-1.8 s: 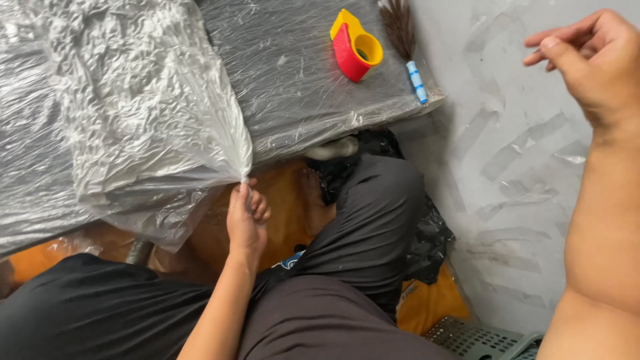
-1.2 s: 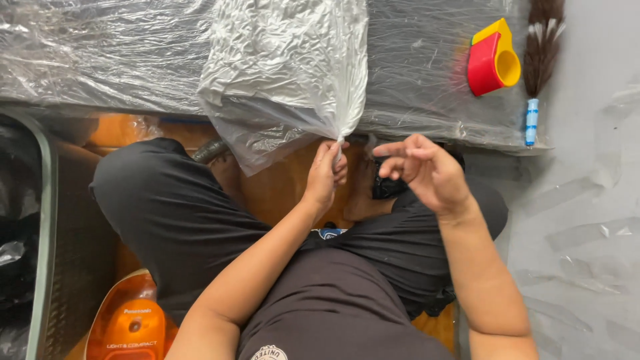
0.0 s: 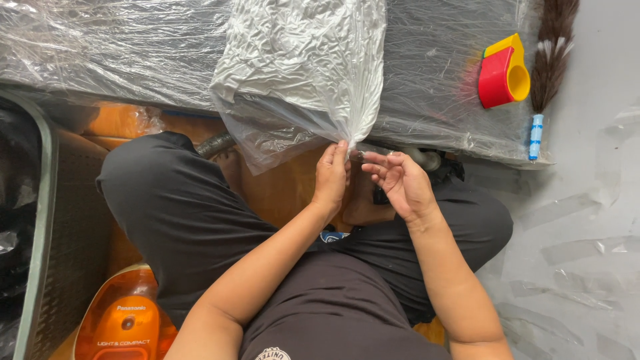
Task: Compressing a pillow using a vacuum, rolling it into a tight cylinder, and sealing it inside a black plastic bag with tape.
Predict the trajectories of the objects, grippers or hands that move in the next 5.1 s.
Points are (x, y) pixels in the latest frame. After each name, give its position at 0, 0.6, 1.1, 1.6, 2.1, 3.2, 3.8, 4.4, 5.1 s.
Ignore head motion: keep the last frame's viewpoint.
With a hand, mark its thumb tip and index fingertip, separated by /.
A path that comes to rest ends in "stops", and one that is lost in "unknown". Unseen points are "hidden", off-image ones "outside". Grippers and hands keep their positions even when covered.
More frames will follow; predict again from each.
white pillow in clear plastic bag: (302, 55) (303, 56) (303, 59) (301, 56) (298, 52) (300, 52) (300, 61) (299, 62) (300, 71)
strip of clear tape: (360, 156) (366, 157) (356, 162) (340, 161) (330, 152) hidden (336, 154) (347, 159) (364, 169)
left hand: (343, 142)/(354, 155) (345, 149)/(350, 162) (347, 156)/(352, 167) (345, 157)/(352, 163) (341, 154)/(347, 159) (342, 162)/(348, 161) (344, 165)/(350, 168) (348, 167)/(353, 169) (350, 160)/(354, 186)
right hand: (395, 156)/(393, 161) (390, 158)/(393, 161) (354, 157)/(355, 157) (339, 145)/(339, 149) (367, 154)/(377, 158) (307, 162)/(332, 161) (327, 169)/(338, 136) (351, 168)/(350, 160) (373, 182)/(373, 157)

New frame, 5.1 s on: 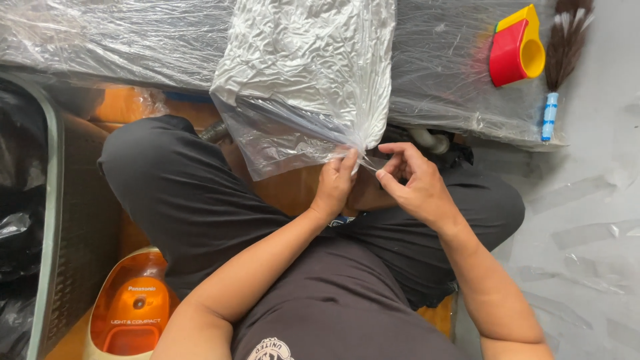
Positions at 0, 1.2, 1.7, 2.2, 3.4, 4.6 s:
left hand: (357, 152)/(361, 179) (355, 151)/(348, 160) (353, 155)/(351, 161) (353, 155)/(350, 158) (354, 165)/(350, 160) (355, 173)/(353, 162)
right hand: (381, 175)/(381, 150) (353, 158)/(354, 148) (352, 155)/(347, 145) (385, 144)/(390, 142) (337, 160)/(338, 154) (341, 162)/(342, 154)

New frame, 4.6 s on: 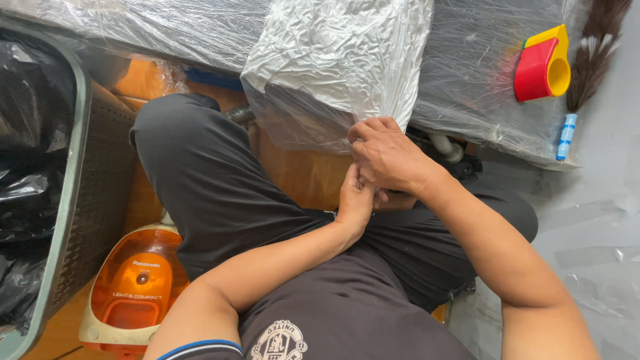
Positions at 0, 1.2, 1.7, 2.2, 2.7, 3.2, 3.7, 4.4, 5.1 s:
left hand: (375, 179)/(374, 168) (373, 172)/(369, 155) (377, 161)/(378, 158) (377, 145)/(377, 162) (379, 139)/(377, 154) (393, 152)/(380, 172) (393, 149)/(383, 173) (395, 149)/(385, 174) (390, 152)/(392, 164)
right hand: (364, 167)/(365, 159) (379, 161)/(381, 159) (389, 168)/(397, 151) (383, 159)/(386, 160) (397, 163)/(398, 165) (398, 163)/(397, 161) (399, 165)/(399, 165) (395, 166)/(399, 161) (400, 167)/(400, 166)

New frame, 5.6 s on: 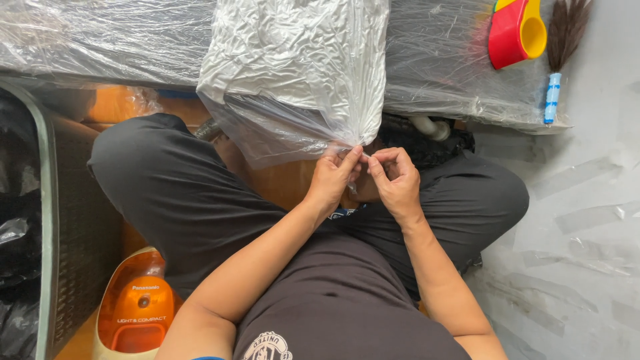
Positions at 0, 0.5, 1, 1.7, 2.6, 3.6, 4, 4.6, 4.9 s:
white pillow in clear plastic bag: (296, 55) (300, 50) (308, 23) (314, 7) (311, 36) (304, 22) (305, 15) (305, 7) outside
left hand: (358, 146)/(359, 151) (363, 146)/(361, 152) (365, 142)/(358, 146) (365, 138)/(358, 144) (361, 144)/(359, 154) (354, 131)/(356, 133) (352, 128)/(355, 130) (326, 113)/(321, 115) (316, 115)/(293, 83)
right hand: (372, 160)/(374, 159) (371, 154)/(369, 153) (358, 149)/(360, 137) (370, 144)/(365, 144) (366, 166)/(374, 145) (358, 140)/(358, 107) (352, 135)/(347, 115) (353, 111)/(344, 100) (362, 98)/(348, 87)

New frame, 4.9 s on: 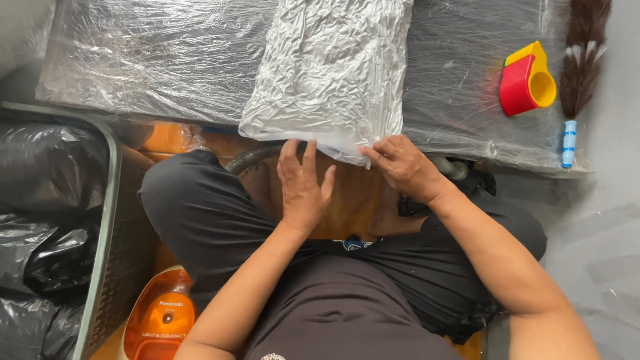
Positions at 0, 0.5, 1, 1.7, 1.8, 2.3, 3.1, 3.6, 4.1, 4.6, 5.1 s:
white pillow in clear plastic bag: (332, 70) (347, 50) (354, 22) outside outside outside outside outside outside (381, 15) (371, 82)
left hand: (333, 168)/(314, 142) (337, 136)/(352, 112) (346, 108)/(352, 92) (373, 71)/(362, 65) (373, 69)/(366, 65) (387, 42)/(391, 16) (353, 69)/(365, 30) (371, 46)/(374, 3) (352, 40)/outside (356, 84)/(380, 8) (353, 135)/(358, 77)
right hand: (372, 156)/(360, 147) (395, 134)/(385, 129) (396, 117)/(394, 109) (375, 97)/(398, 53) (376, 96)/(396, 59) (397, 78)/(393, 66) (394, 50)/outside (396, 64)/(414, 0) (417, 41)/outside (418, 91)/(419, 34) (418, 137)/(405, 99)

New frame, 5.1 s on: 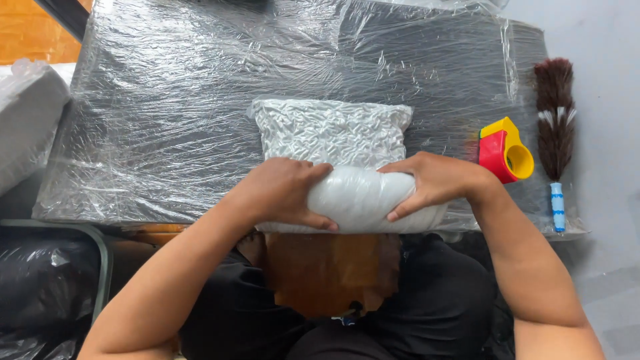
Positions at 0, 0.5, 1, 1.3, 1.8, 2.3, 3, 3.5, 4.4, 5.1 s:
white pillow in clear plastic bag: (338, 175) (354, 165) (353, 150) (347, 137) (342, 115) (347, 104) (345, 115) (346, 154) (342, 160) (340, 161)
left hand: (328, 232)/(325, 172) (343, 177)/(331, 161) (357, 145)/(327, 112) (371, 108)/(349, 75) (356, 65)/(337, 67) (359, 46)/(343, 64) (360, 60)/(336, 86) (370, 205)/(343, 125) (330, 221)/(324, 148) (340, 218)/(342, 135)
right hand: (396, 221)/(376, 181) (402, 173)/(402, 112) (372, 164)/(370, 112) (364, 135)/(361, 104) (366, 56)/(364, 61) (364, 44)/(378, 68) (367, 53)/(370, 75) (360, 191)/(377, 128) (349, 216)/(369, 153) (364, 212)/(377, 140)

